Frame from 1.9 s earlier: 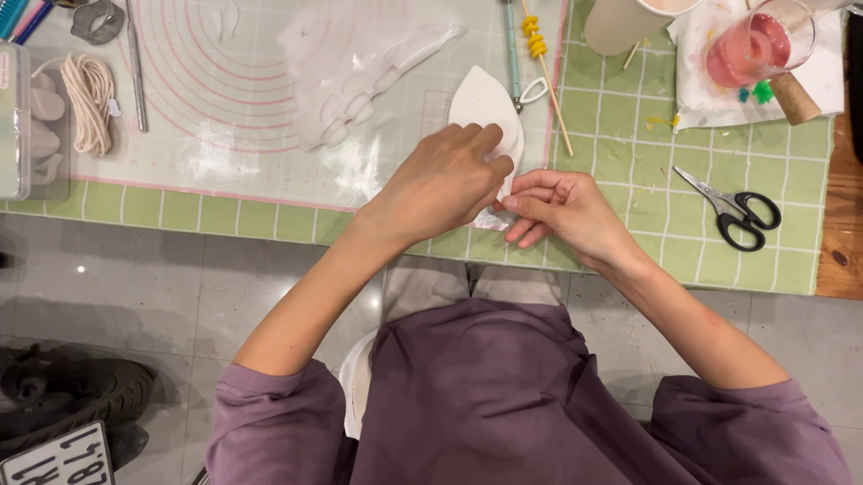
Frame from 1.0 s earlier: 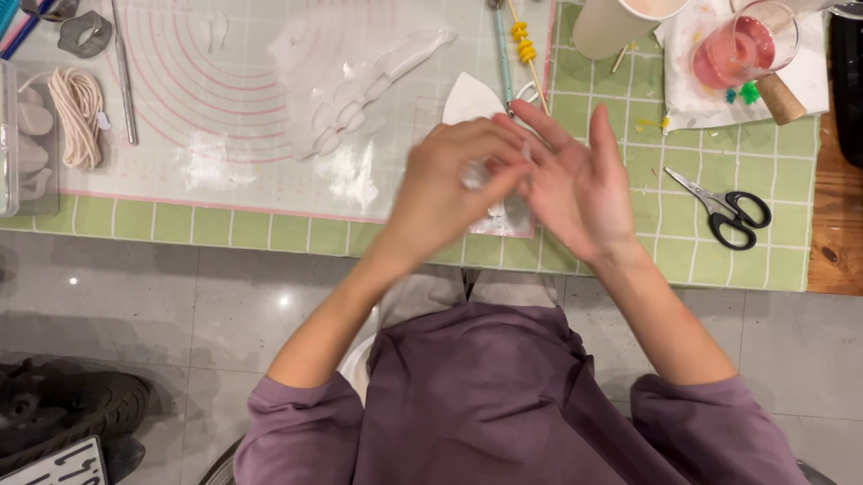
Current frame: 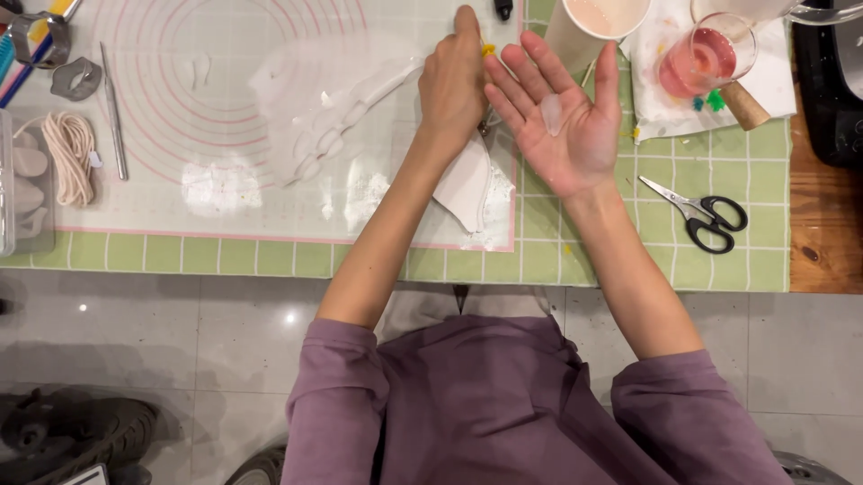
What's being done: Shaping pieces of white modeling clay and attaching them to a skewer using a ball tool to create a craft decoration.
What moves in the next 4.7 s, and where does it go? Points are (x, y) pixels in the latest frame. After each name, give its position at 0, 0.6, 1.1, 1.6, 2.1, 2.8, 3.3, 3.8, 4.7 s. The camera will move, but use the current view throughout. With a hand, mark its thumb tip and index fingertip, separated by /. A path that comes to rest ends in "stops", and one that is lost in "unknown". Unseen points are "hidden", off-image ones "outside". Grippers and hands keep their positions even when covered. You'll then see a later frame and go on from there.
teal ball tool with steel ends: (493, 100) (531, 135) (527, 136) (536, 157) (507, 129) (484, 135) (443, 56) (463, 12) (456, 26)
small white clay petal: (552, 115) (560, 110) (559, 124) (572, 136) (542, 109) (523, 123) (521, 113) (541, 103) (497, 58)
left hand: (478, 60)/(465, 31) (517, 146)/(521, 125) (516, 151)/(518, 141) (521, 168)/(526, 163) (497, 144)/(497, 130) (479, 147)/(481, 131) (432, 91)/(438, 37) (474, 42)/outside (486, 53)/(477, 50)
right hand: (613, 48)/(529, 40) (628, 50)/(541, 36) (631, 50)/(545, 37) (635, 51)/(551, 38) (569, 64)/(509, 51) (542, 84)/(492, 70) (514, 129)/(498, 60) (536, 115)/(526, 50) (512, 68)/(500, 56)

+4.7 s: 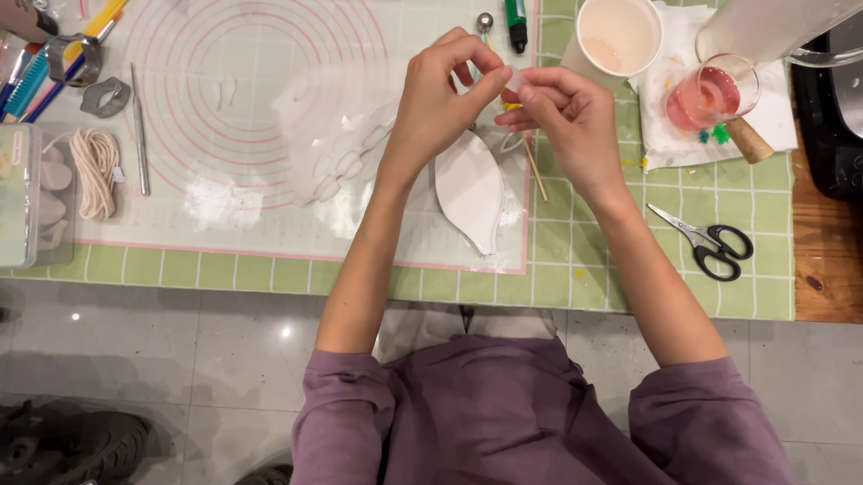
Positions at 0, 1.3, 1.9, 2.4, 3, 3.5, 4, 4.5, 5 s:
small white clay petal: (514, 81) (504, 109) (499, 105) (508, 98) (502, 100) (502, 101) (508, 106) stops
left hand: (505, 76)/(497, 73) (495, 113)/(496, 102) (500, 113)/(496, 97) (493, 85)/(498, 100) (492, 89)/(492, 95) (493, 89)/(493, 92) (505, 97)/(503, 99) stops
right hand: (527, 91)/(516, 80) (513, 120)/(520, 99) (509, 121)/(512, 105) (520, 113)/(525, 97) (512, 118)/(511, 104) (520, 111)/(507, 110) (521, 106)/(506, 108) (516, 115)/(504, 110) (520, 117)/(506, 111)

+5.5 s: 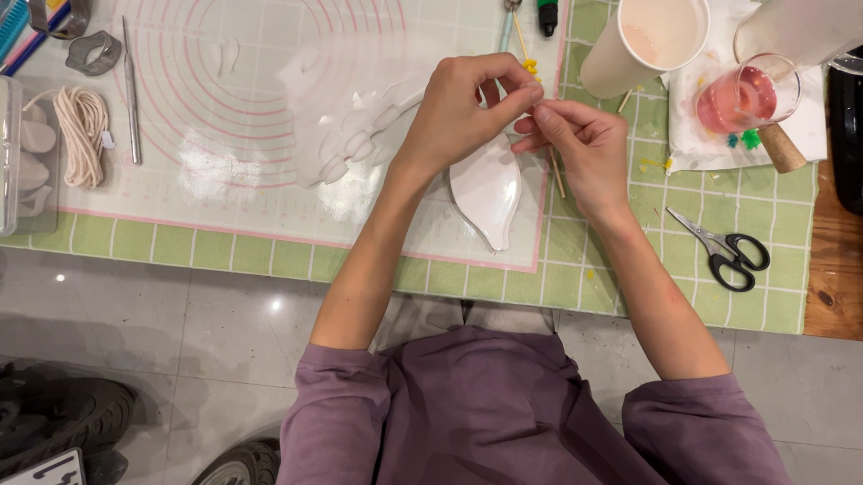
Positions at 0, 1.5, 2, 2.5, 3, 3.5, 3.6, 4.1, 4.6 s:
small white clay petal: (537, 102) (221, 60) (206, 47) stops
left hand: (537, 90)/(530, 92) (207, 59)/(201, 75) (188, 47)/(177, 59) (303, 122)/(301, 112) (383, 145)/(399, 137) (379, 138)/(393, 127) (380, 137)/(393, 123) (374, 147)/(389, 139) (374, 145)/(387, 128)
right hand: (544, 111)/(528, 105) (555, 102)/(536, 97) (554, 100)/(535, 98) (554, 99)/(535, 96) (558, 93)/(537, 92) (562, 145)/(547, 138) (567, 146)/(555, 137) (596, 151)/(582, 143) (596, 153)/(581, 146)

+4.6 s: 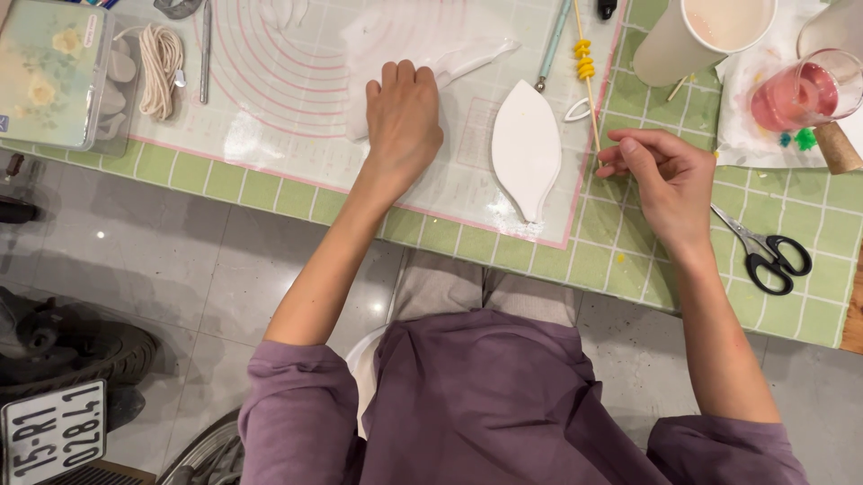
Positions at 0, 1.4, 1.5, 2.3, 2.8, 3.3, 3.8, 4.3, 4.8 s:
small white clay petal: hidden (515, 165) (515, 165) (516, 172) (524, 174) (533, 176) hidden hidden hidden
white leaf-shaped mold, top half: (526, 148) (537, 123) (538, 123) (536, 128) (534, 129) (537, 132) (534, 146) stops
left hand: (412, 119)/(426, 103) (530, 177)/(522, 173) (531, 178)/(523, 174) (530, 177)/(520, 179) (532, 198)/(531, 170) (510, 171)/(508, 152) (503, 170)/(513, 145) (497, 175)/(511, 148) (495, 182)/(513, 152)
right hand: (627, 142)/(613, 135) (597, 140)/(588, 133) (597, 142)/(588, 134) (593, 155)/(580, 144) (590, 157)/(578, 145) (591, 169)/(574, 153) (559, 214)/(552, 186) (552, 226)/(547, 195) (553, 232)/(547, 201)

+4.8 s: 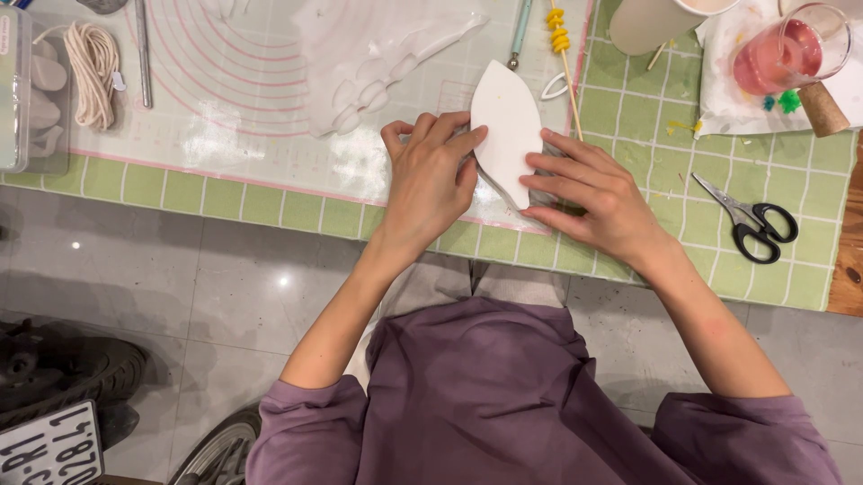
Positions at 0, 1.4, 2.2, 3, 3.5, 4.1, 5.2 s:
left hand: (469, 168)/(484, 134) (483, 200)/(510, 178) (511, 214)/(508, 186) (514, 218)/(517, 173) (494, 182)/(509, 171) (518, 182)/(520, 169) (503, 191)/(531, 165)
right hand: (533, 214)/(524, 183) (523, 232)/(523, 175) (559, 198)/(524, 175) (531, 184)/(530, 166) stops

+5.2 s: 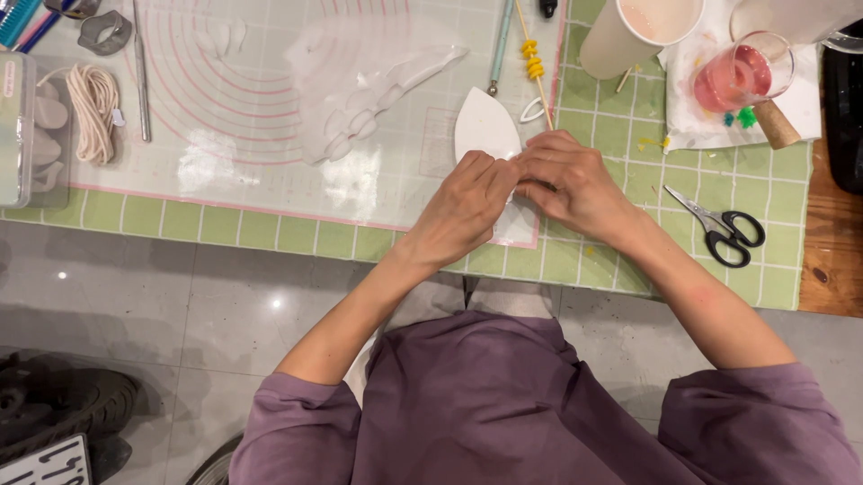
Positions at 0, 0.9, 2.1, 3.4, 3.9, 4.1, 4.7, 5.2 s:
teal ball tool with steel ends: (502, 40) (502, 40) (502, 40) (502, 40) (502, 40) (502, 40) (502, 40) (512, 8)
white leaf-shaped mold, top half: (487, 136) (483, 134) (495, 126) (502, 125) (504, 125) (513, 130) (515, 152) (515, 152)
left hand: (492, 198)/(517, 173) (484, 194)/(505, 152) (503, 181)/(494, 168) (494, 168)/(496, 148) (497, 180)/(487, 174) (495, 180)/(493, 172) (559, 190)/(558, 176) (506, 51)/(506, 24)
right hand: (521, 192)/(514, 173) (517, 185)/(513, 171) (538, 186)/(506, 190) (517, 195)/(506, 179) (519, 203)/(502, 184) (525, 208)/(503, 189) (625, 110)/(530, 87) (662, 66)/(573, 40)

